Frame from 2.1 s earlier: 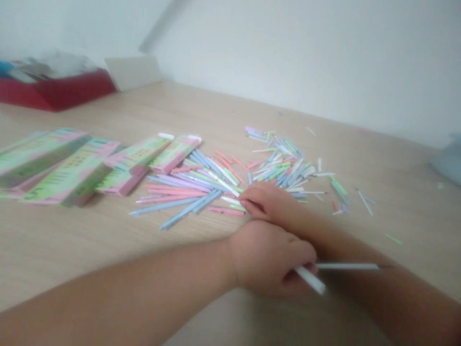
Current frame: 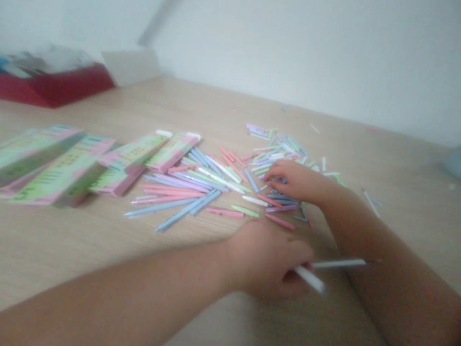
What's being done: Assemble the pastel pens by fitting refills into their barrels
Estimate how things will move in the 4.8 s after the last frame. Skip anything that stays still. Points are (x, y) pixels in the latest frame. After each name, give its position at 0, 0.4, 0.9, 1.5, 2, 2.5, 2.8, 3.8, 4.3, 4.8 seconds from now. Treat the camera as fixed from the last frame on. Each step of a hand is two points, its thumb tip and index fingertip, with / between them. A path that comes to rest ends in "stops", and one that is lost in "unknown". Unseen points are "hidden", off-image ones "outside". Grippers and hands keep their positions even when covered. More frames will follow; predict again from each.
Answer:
white pen barrel: (308, 278) (308, 277) (309, 277) (309, 278) (308, 276) (308, 275) (306, 273) (296, 261) (297, 265) (297, 259)
thin white pen refill: (341, 263) (342, 263) (341, 264) (342, 264) (340, 263) (341, 262) (339, 262) (330, 254) (330, 258) (324, 250)
left hand: (307, 280)/(297, 272) (309, 281)/(298, 271) (312, 283)/(298, 270) (310, 281)/(298, 270) (310, 280)/(298, 270) (310, 280)/(297, 269) (306, 278)/(296, 269) (292, 266)/(292, 260) (291, 269)/(292, 263) (294, 263)/(290, 257)
right hand: (270, 183)/(265, 184) (266, 185)/(268, 189) (266, 187)/(263, 187) (272, 188)/(270, 188) (267, 184)/(267, 184) (270, 166)/(261, 168) (289, 150)/(279, 149) (316, 193)/(310, 186) (312, 218)/(313, 221) (303, 211)/(304, 217)

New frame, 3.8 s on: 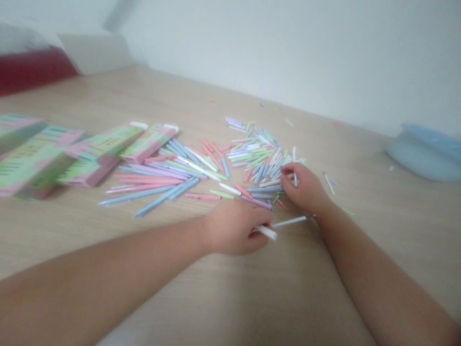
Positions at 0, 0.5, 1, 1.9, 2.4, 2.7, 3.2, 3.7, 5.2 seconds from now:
white pen barrel: (266, 232) (266, 235) (267, 230) (265, 220) (264, 214) (263, 214) (265, 212) (264, 210) (263, 207)
thin white pen refill: (291, 222) (291, 225) (287, 220) (280, 209) (278, 202) (277, 202) (277, 200) (284, 204) (280, 200)
left hand: (262, 235)/(262, 232) (261, 238)/(263, 235) (263, 233)/(261, 230) (260, 223)/(258, 219) (257, 218)/(258, 218) (259, 219)/(257, 218) (258, 216)/(260, 216) (255, 213)/(259, 213) (252, 211)/(252, 213)
right hand: (284, 177)/(280, 172) (282, 198)/(283, 201) (275, 194)/(277, 199) (275, 200)/(275, 199) (277, 195)/(276, 198) (280, 197)/(281, 197) (282, 194)/(283, 199) (297, 186)/(296, 193) (305, 191)/(301, 194)

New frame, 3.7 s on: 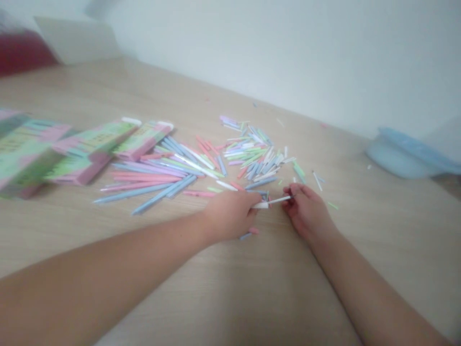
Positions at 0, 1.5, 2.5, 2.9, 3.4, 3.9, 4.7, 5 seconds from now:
thin white pen refill: (279, 200) (275, 196) (275, 198) (277, 199) (287, 193) (282, 199) (276, 206) (277, 209)
left hand: (251, 208)/(255, 209) (248, 207)/(249, 209) (249, 206)/(250, 209) (251, 207)/(253, 209) (252, 202)/(251, 206) (252, 204)/(252, 207) (270, 209)/(254, 215) (270, 210)/(253, 215)
right hand: (290, 183)/(289, 189) (298, 187)/(294, 190) (289, 192)/(286, 193) (281, 196)/(278, 196) (307, 189)/(306, 190) (294, 198)/(293, 196) (280, 210)/(280, 205) (278, 213)/(278, 207)

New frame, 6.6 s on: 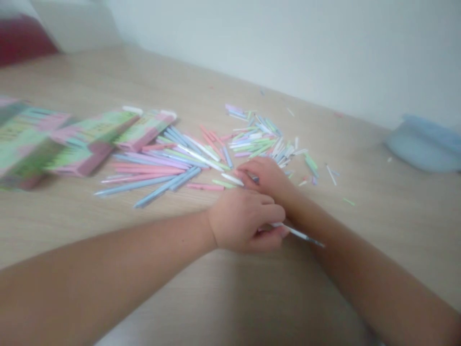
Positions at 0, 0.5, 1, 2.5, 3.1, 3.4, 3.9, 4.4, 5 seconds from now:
white pen barrel: (274, 224) (277, 224) (274, 211) (266, 202) (271, 208) (271, 209) (271, 211) (275, 216) (274, 220)
thin white pen refill: (303, 235) (305, 235) (300, 216) (287, 205) hidden hidden hidden hidden hidden
white tapered pen front section: (233, 179) (231, 178) (301, 183) (320, 209) (301, 214) (299, 216) (297, 217) (292, 221) (288, 224)
left hand: (286, 230)/(265, 230) (287, 230)/(269, 228) (283, 216)/(273, 215) (271, 204)/(262, 209) (277, 212)/(265, 213) (277, 215)/(273, 210) (276, 216)/(274, 213) (278, 221)/(266, 220) (278, 226)/(264, 222)
right hand: (240, 176)/(236, 175) (231, 181)/(233, 183) (303, 177)/(302, 178) (314, 207)/(322, 194) (295, 216)/(296, 206) (292, 218)/(293, 208) (292, 219)/(291, 209) (292, 221)/(290, 230) (292, 224)/(291, 237)

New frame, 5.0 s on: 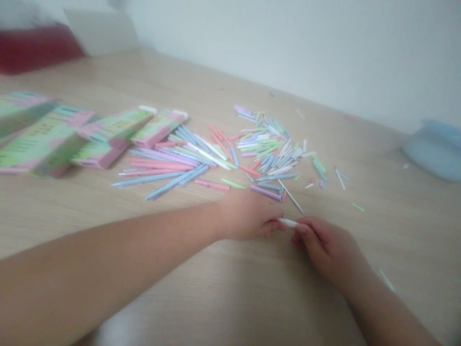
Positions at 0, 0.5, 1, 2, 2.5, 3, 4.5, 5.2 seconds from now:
white pen barrel: (278, 220) (277, 217) (277, 218) (277, 217) (276, 218) (280, 219) (279, 191) (276, 196)
white tapered pen front section: (292, 224) (297, 225) (299, 225) (299, 224) (298, 225) (292, 224) (302, 203) (303, 205)
right hand: (296, 225)/(294, 238) (296, 229)/(296, 222) (298, 229)/(302, 216) (300, 228)/(300, 225) (298, 230)/(296, 225) (292, 224)/(295, 241) (311, 201)/(304, 214) (313, 202)/(307, 219)

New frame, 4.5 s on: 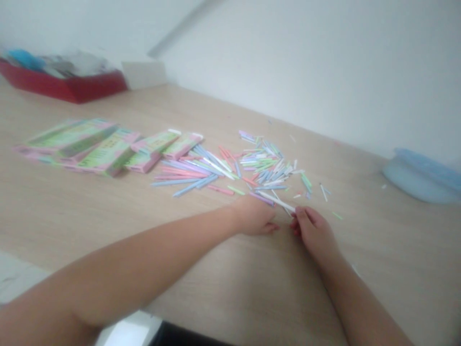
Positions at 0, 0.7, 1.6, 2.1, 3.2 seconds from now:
left hand: (279, 228)/(265, 219) (272, 227)/(262, 226) (278, 202)/(265, 213) (279, 211)/(268, 217) (271, 221)/(266, 220)

